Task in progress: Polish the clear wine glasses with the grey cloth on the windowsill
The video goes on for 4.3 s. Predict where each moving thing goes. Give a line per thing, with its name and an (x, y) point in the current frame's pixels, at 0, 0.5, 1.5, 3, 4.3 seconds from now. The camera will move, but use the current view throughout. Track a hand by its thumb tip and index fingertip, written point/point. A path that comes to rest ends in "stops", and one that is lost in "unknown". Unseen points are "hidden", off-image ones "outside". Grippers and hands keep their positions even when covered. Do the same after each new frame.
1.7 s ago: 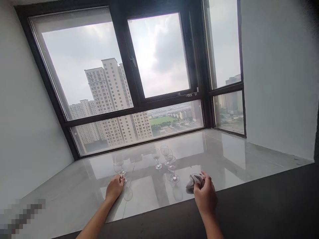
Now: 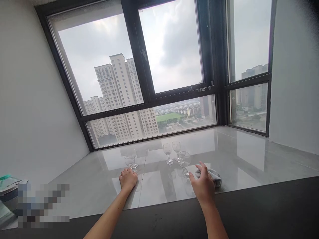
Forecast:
clear wine glass: (185, 163) (185, 163) (184, 163) (161, 170) (126, 171)
left hand: (133, 172)/(131, 172) (134, 172)/(130, 172) (136, 171)/(131, 172) (165, 193)/(169, 182) (130, 186)/(132, 179)
right hand: (192, 171)/(199, 162) (189, 173)/(194, 162) (185, 175)/(189, 162) (193, 179)/(189, 165) (193, 178)/(189, 166)

